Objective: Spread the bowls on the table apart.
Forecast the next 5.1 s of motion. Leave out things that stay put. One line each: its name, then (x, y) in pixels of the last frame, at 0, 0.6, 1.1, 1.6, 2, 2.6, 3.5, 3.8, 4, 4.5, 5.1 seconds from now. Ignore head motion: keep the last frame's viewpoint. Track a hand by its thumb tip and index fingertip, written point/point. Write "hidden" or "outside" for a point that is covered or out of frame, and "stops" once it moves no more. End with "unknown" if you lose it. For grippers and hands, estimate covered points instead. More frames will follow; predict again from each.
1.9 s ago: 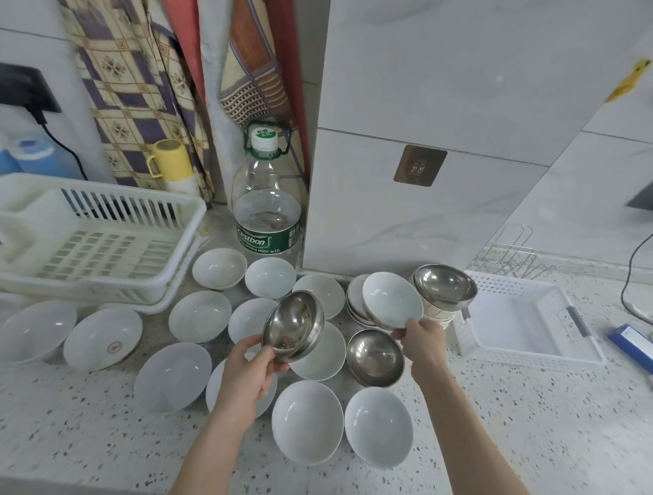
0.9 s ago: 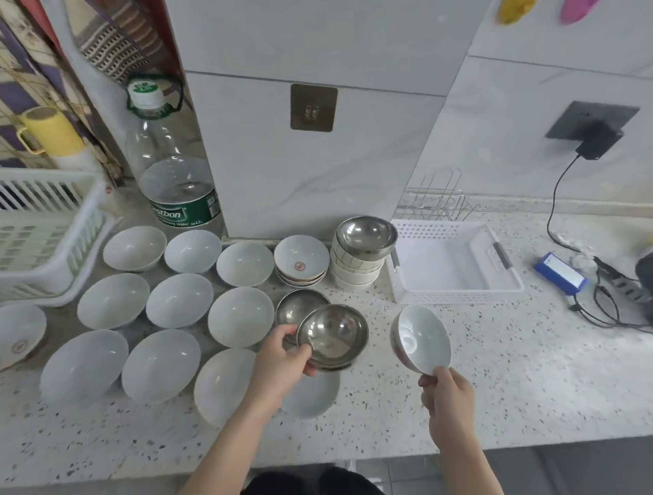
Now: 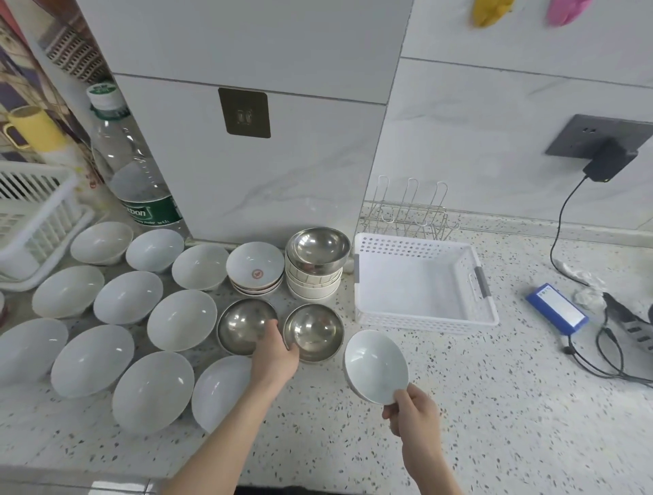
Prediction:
white ceramic bowl: (375, 367) (321, 400) (309, 402) (308, 404) (301, 405) stops
red and white bowl with emblem: (255, 265) (255, 265) (255, 265) (255, 265) (255, 265) (257, 266) (147, 281) (127, 286) (115, 286) (156, 306) (312, 344)
white ceramic bowl: hidden hidden hidden hidden hidden hidden (256, 269) (253, 269) (240, 270) (287, 319) (388, 359)
left hand: (294, 343)/(274, 320) (252, 349)/(248, 329) (228, 358)/(226, 337) (220, 331)/(222, 317) (232, 273)/(222, 264) (232, 275)/(240, 249) (137, 300)/(136, 288) (119, 305)/(114, 292) (110, 307)/(99, 295) (153, 331)/(140, 322) (306, 372)/(301, 345)
right hand: (398, 400)/(389, 407) (351, 410)/(332, 405) (337, 408)/(321, 400) (324, 410)/(326, 401) (341, 341)/(346, 339) (290, 322)/(289, 319) (266, 292)/(271, 294) (271, 284)/(277, 287) (262, 288)/(267, 283) (313, 345)/(300, 325) (418, 376)/(409, 350)

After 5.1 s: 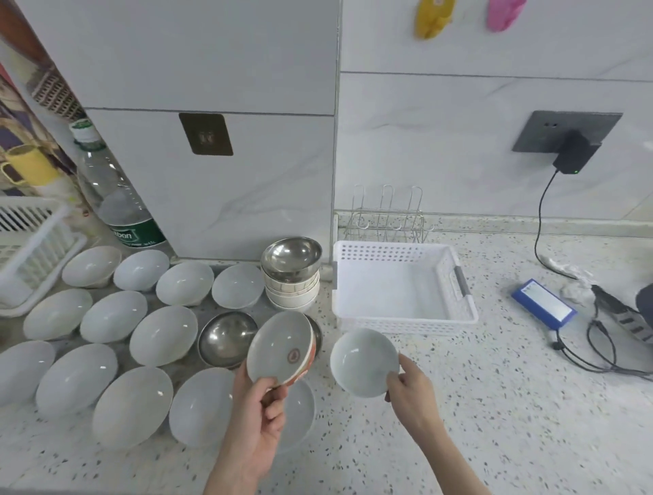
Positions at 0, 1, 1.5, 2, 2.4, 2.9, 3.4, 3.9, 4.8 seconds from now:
red and white bowl with emblem: (282, 349) (300, 376) (353, 419) (357, 431) (355, 423) stops
white ceramic bowl: (364, 362) (353, 351) (347, 350) stops
stainless steel bowl: (292, 258) (292, 258) (292, 258) (292, 258) (292, 258) (292, 258) (292, 258) (292, 258) (257, 246)
left hand: (276, 378)/(270, 351) (287, 406)/(276, 366) (326, 444)/(326, 388) (371, 477)/(342, 404) (373, 466)/(344, 395) (365, 461)/(349, 399) (363, 468)/(334, 391) (276, 288)/(262, 279) (237, 255)/(242, 256)
right hand: (394, 378)/(386, 352) (370, 358)/(371, 348) (383, 409)/(374, 415) (388, 434)/(377, 417) (386, 429)/(373, 415) (384, 431)/(371, 417) (377, 417)/(373, 413) (372, 350)/(364, 353) (325, 300)/(326, 299)

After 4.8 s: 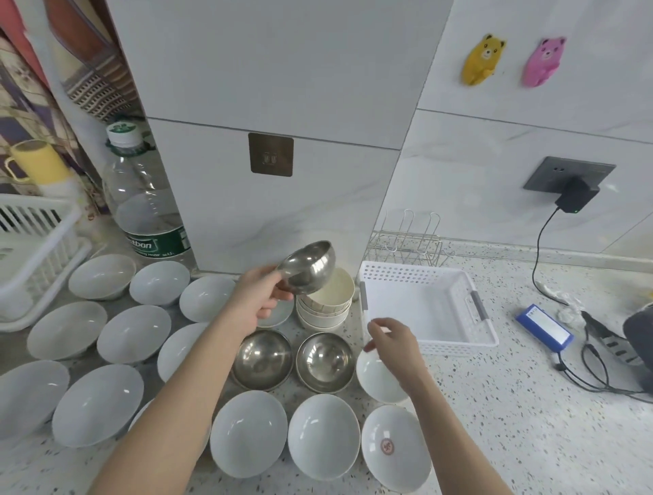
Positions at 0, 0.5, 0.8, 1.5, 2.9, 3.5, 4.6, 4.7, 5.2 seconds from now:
stainless steel bowl: (307, 267) (234, 289) (227, 298) (321, 343) (447, 378) stops
cream bowl with grid pattern: (332, 289) (326, 285) (324, 286) (460, 345) (517, 413) (486, 453) (474, 454) stops
left hand: (285, 275)/(290, 277) (223, 300)/(228, 309) (215, 305)/(216, 310) (303, 356)/(302, 339) (440, 378)/(405, 350) (417, 387)/(400, 365) (344, 351)/(339, 348) (322, 330)/(307, 330) (306, 301)/(306, 290)
right hand: (370, 324)/(367, 322) (341, 304)/(344, 291) (345, 310)/(341, 291) (466, 384)/(467, 352) (543, 443)/(532, 396) (513, 475)/(496, 424) (480, 402)/(481, 383) (462, 384)/(456, 367) (399, 368)/(397, 353)

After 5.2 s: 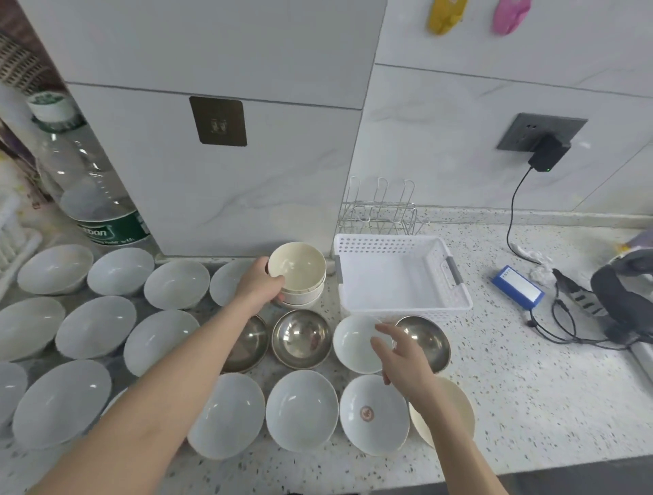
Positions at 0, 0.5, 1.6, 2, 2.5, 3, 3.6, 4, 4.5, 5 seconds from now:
cream bowl with grid pattern: (297, 267) (298, 268) (192, 287) (230, 291) (349, 330) (399, 349) (416, 361) (498, 382) (524, 412) (513, 408)
small off-white bowl: (300, 294) (300, 294) (297, 275) (356, 284) (500, 333) (487, 343) (479, 340) stops
left hand: (278, 279)/(278, 268) (279, 271)/(278, 266) (191, 313)/(190, 307) (228, 318)/(228, 312) (340, 355)/(341, 349) (384, 374)/(384, 367) (399, 391)/(394, 372) (462, 395)/(450, 355) (512, 421)/(485, 375) (498, 439)/(465, 373)
right hand: (374, 339)/(372, 324) (354, 340)/(353, 326) (315, 290)/(316, 285) (367, 318)/(360, 307) (505, 366)/(502, 351) (503, 365)/(499, 351) (493, 359)/(492, 346) (521, 373)/(506, 376) (539, 424)/(529, 418) (526, 419)/(517, 409)

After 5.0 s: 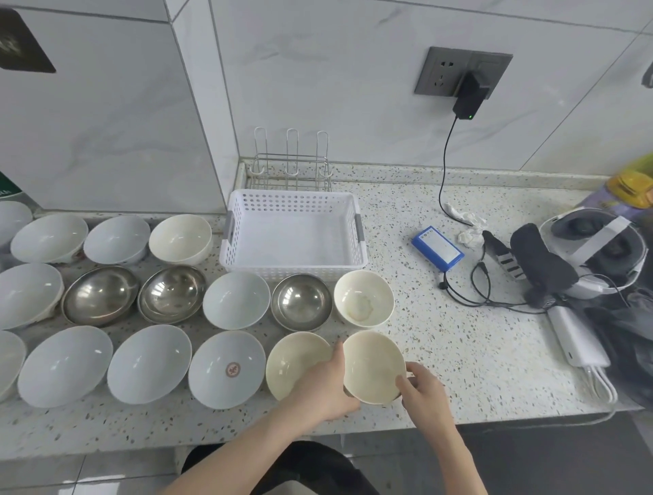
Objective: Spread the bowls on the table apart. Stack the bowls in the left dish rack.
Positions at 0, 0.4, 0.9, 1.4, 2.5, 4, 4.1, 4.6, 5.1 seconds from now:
cream bowl with grid pattern: (373, 366) (371, 363) (354, 368) hidden hidden hidden hidden hidden hidden
left hand: (355, 397)/(341, 332) (350, 390)/(337, 328) (162, 337)/(162, 341) outside outside outside outside outside outside
right hand: (399, 379)/(392, 369) (393, 367)/(393, 368) (272, 316)/(273, 316) outside outside outside outside outside outside

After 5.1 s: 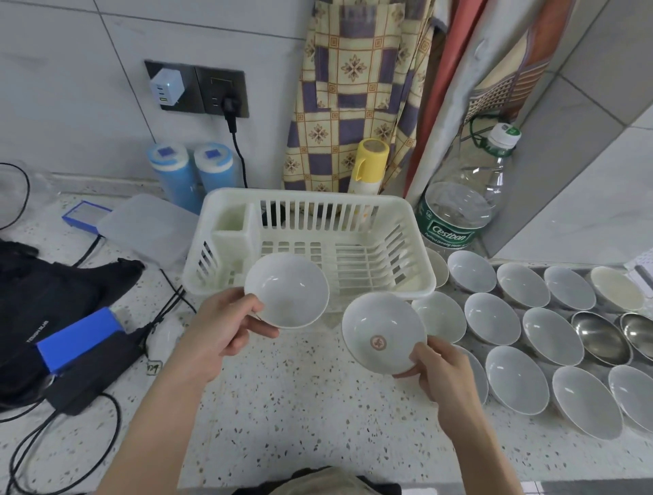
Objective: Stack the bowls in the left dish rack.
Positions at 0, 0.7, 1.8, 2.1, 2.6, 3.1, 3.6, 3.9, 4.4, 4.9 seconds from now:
white ceramic bowl: (287, 290) (293, 237) (281, 256) (279, 262) (280, 266) (279, 260) stops
red and white bowl with emblem: (384, 333) (360, 228) (292, 227) (287, 237) (283, 240) stops
left hand: (257, 304)/(267, 292) (280, 255)/(288, 249) (275, 250)/(278, 249) (266, 249)/(275, 254) (264, 247)/(272, 255) (263, 244)/(269, 246) (288, 260)/(299, 258) (343, 318)/(356, 319) (433, 390)/(423, 392) (448, 409)/(441, 398)
right hand: (412, 354)/(405, 356) (378, 247)/(371, 246) (315, 236)/(303, 235) (311, 244)/(300, 245) (302, 247)/(305, 242) (299, 240)/(303, 245) (366, 266)/(363, 251) (436, 325)/(430, 314) (489, 372)/(480, 368) (514, 407)/(505, 416)

